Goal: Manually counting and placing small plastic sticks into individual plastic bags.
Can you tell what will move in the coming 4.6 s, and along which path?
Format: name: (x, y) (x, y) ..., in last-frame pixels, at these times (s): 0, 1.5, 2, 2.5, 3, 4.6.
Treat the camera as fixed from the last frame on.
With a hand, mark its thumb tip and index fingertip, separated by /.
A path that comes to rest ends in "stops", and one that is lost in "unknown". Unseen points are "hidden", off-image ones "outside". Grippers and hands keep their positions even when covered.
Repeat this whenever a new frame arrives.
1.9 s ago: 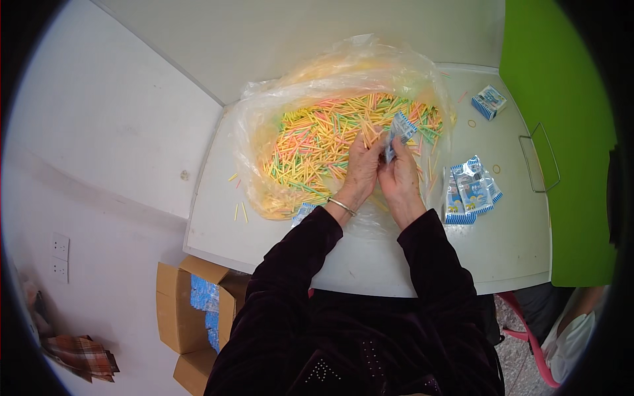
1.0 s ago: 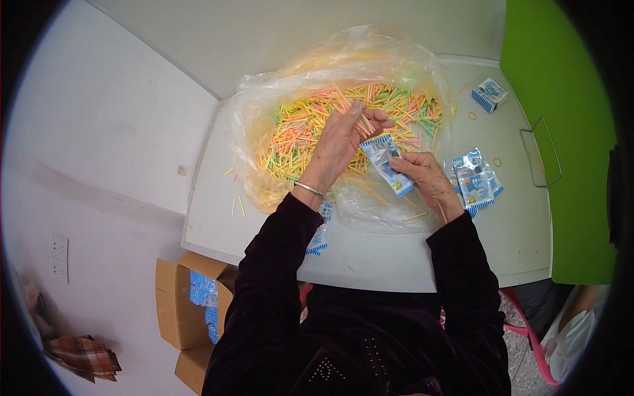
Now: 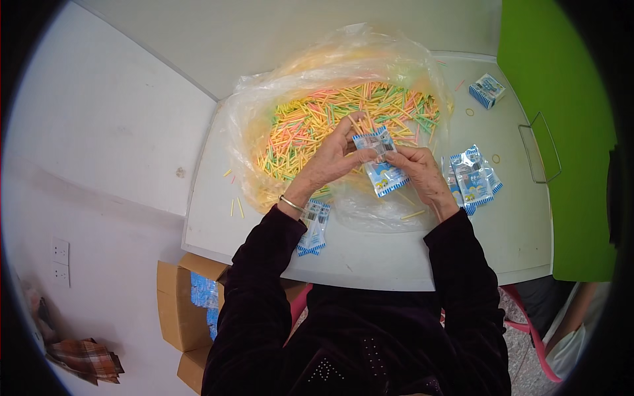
blue and white plastic packet: (380, 161) (368, 173) (293, 220) (294, 213) stops
blue and white plastic packet: (473, 174) (473, 174) (473, 174) (479, 168) (406, 173) (390, 201)
bunch of colored plastic sticks: (367, 129) (371, 172) (292, 225) hidden hidden hidden
left hand: (375, 149)/(368, 118) (373, 163)/(373, 146) (299, 209)/(304, 192) (371, 178)/(370, 155) (399, 165)/(399, 160) (379, 186)/(379, 181)
right hand: (387, 156)/(381, 160) (371, 181)/(365, 179) (481, 170)/(492, 167) (495, 165)/(499, 162) (416, 173)/(416, 170) (393, 191)/(393, 193)

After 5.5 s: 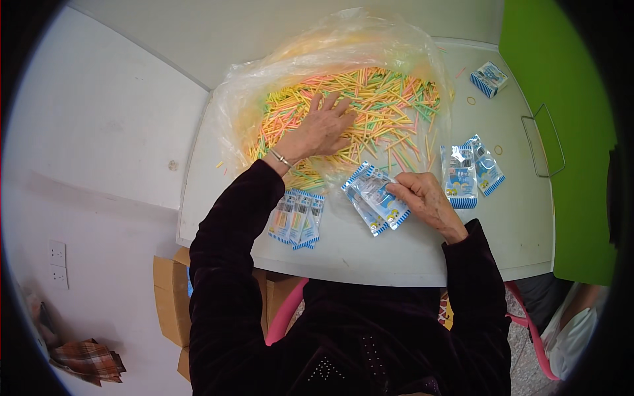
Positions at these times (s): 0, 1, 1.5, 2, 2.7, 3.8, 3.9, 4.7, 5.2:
blue and white plastic packet: (382, 197) (380, 181) (404, 113) (399, 110) (387, 159) (387, 160) (386, 160) (390, 164) (385, 153)
bunch of colored plastic sticks: hidden (345, 101) (364, 116) (375, 127) (349, 95) (343, 108) (342, 108) (357, 122) (379, 138)
left hand: (350, 139)/(353, 114) (352, 114)/(351, 102) (367, 103)/(379, 111) (370, 106)/(383, 112) (346, 77)/(377, 95) (336, 90)/(368, 102) (338, 90)/(370, 104) (370, 120)/(389, 129) (375, 135)/(375, 116)
right hand: (389, 187)/(405, 201) (388, 180)/(393, 193) (397, 117)/(384, 116) (402, 113)/(393, 108) (396, 154)/(386, 161) (395, 160)/(389, 165) (395, 160)/(388, 165) (396, 160)/(389, 164) (398, 152)/(388, 145)

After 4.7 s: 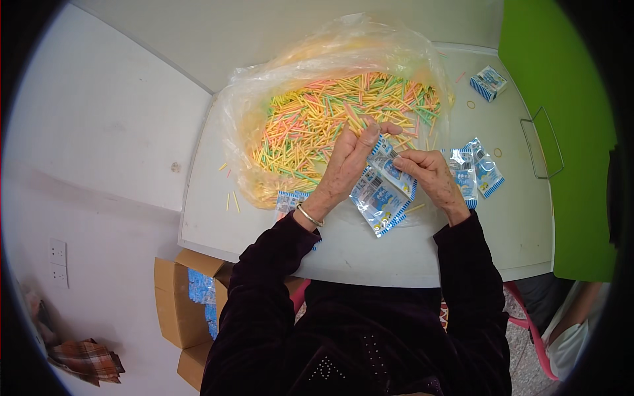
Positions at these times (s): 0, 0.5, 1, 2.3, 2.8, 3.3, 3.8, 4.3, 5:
blue and white plastic packet: (391, 166) (387, 157) (384, 160) (383, 164) (380, 165) (362, 173) (293, 224) stops
blue and white plastic packet: (378, 203) (378, 203) (378, 203) (378, 203) (378, 203) (378, 203) (380, 198) (372, 175) (386, 165)
bunch of colored plastic sticks: (360, 126) (380, 141) (384, 164) (382, 169) (380, 170) (363, 177) (290, 221) hidden hidden
left hand: (372, 124)/(390, 133) (377, 138)/(377, 119) (378, 145)/(381, 124) (386, 158)/(383, 136) (376, 159)/(374, 130) (357, 170)/(358, 135) (318, 190)/(316, 170) (367, 162)/(369, 157) (373, 140)/(373, 140)
right hand: (396, 163)/(390, 167) (398, 155)/(388, 148) (391, 160)/(382, 158) (387, 175)/(380, 173) (386, 172)/(376, 169) (382, 182)/(379, 178) (386, 190)/(395, 183) (382, 178)/(387, 171) (398, 162)/(405, 169)

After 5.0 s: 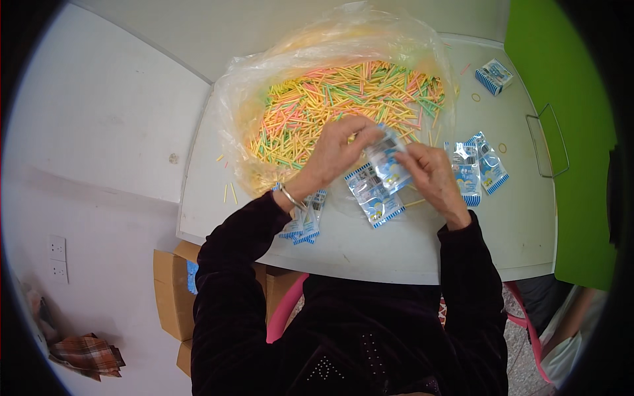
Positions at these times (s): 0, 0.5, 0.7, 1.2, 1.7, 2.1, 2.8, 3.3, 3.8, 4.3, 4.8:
blue and white plastic packet: (388, 158) (429, 129) (427, 129) (425, 134) (427, 116) (419, 108) (417, 112) (392, 146) (387, 161) (391, 160) (394, 155)
bunch of colored plastic sticks: hidden hidden hidden (350, 97) (345, 93) (383, 120) (361, 102) (352, 92) (350, 104) (360, 113) (378, 131)
left hand: (375, 131)/(375, 131) (383, 125)/(361, 105) (376, 122)/(366, 110) (366, 115)/(362, 107) (349, 83)/(359, 90) (379, 100)/(389, 105) (357, 84)/(370, 91) (347, 65)/(365, 78) (344, 78)/(364, 91) (369, 94)/(387, 110) (382, 122)/(388, 107)
right hand: (401, 154)/(408, 162) (437, 132)/(448, 149) (436, 132)/(446, 149) (431, 134)/(443, 150) (427, 121)/(418, 130) (412, 112)/(397, 108) (425, 116)/(416, 110) (401, 154)/(392, 158) (400, 156)/(390, 156) (403, 156)/(394, 163) (405, 154)/(391, 153)

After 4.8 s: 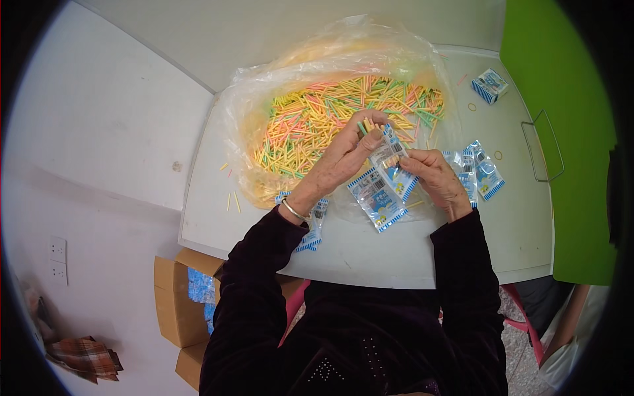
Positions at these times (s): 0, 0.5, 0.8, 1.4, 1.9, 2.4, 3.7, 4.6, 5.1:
blue and white plastic packet: (391, 163) (379, 155) (405, 148) (400, 150) (388, 161) (391, 164) (291, 218) (287, 231) (287, 231)
blue and white plastic packet: (463, 176) (463, 176) (463, 176) (463, 176) (463, 176) (463, 176) (463, 176) (462, 165) (404, 181)
bunch of colored plastic sticks: (376, 142) (384, 161) (402, 158) (398, 159) (389, 170) (389, 173) (288, 225) hidden hidden
single yellow plastic stick: hidden hidden hidden (358, 135) (368, 103) hidden hidden hidden hidden
left hand: (380, 133)/(386, 119) (378, 145)/(377, 122) (370, 146)/(373, 133) (350, 154)/(352, 148) (372, 112)/(358, 77) (386, 138)/(386, 134) (291, 212)/(297, 194) (399, 164)/(397, 133) (378, 185)/(381, 156)
right hand: (403, 163)/(389, 162) (395, 162)/(383, 155) (404, 154)/(395, 155) (402, 154)/(393, 157) (392, 164)/(382, 169) (391, 167)/(381, 168) (466, 168)/(479, 164) (476, 161)/(477, 169) (416, 175)/(416, 173)

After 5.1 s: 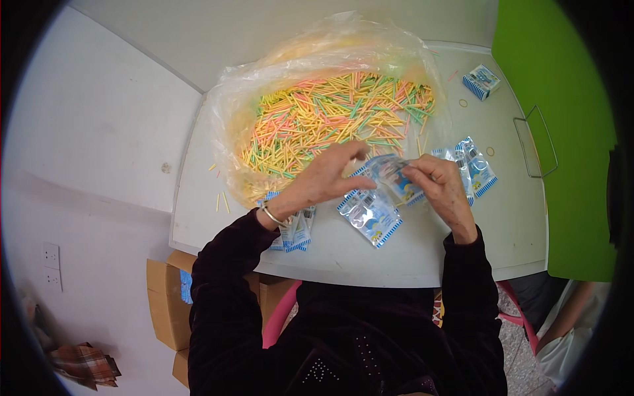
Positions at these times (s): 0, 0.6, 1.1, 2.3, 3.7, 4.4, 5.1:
blue and white plastic packet: (395, 180) (383, 193) (393, 175) (363, 118) (356, 159) stops
bunch of colored plastic sticks: hidden hidden hidden (334, 124) (319, 115) (328, 124) (356, 154)
left hand: (369, 183)/(372, 154) (374, 171)/(372, 168) (340, 126)/(338, 114) (320, 103)/(332, 103) (318, 94)/(347, 108) (338, 121)/(361, 129) (357, 155)/(360, 124)
right hand: (408, 173)/(407, 171) (387, 183)/(397, 193) (400, 168)/(410, 181) (365, 118)/(357, 117) (366, 157)/(361, 165) (368, 157)/(359, 158) (367, 151)/(357, 147)

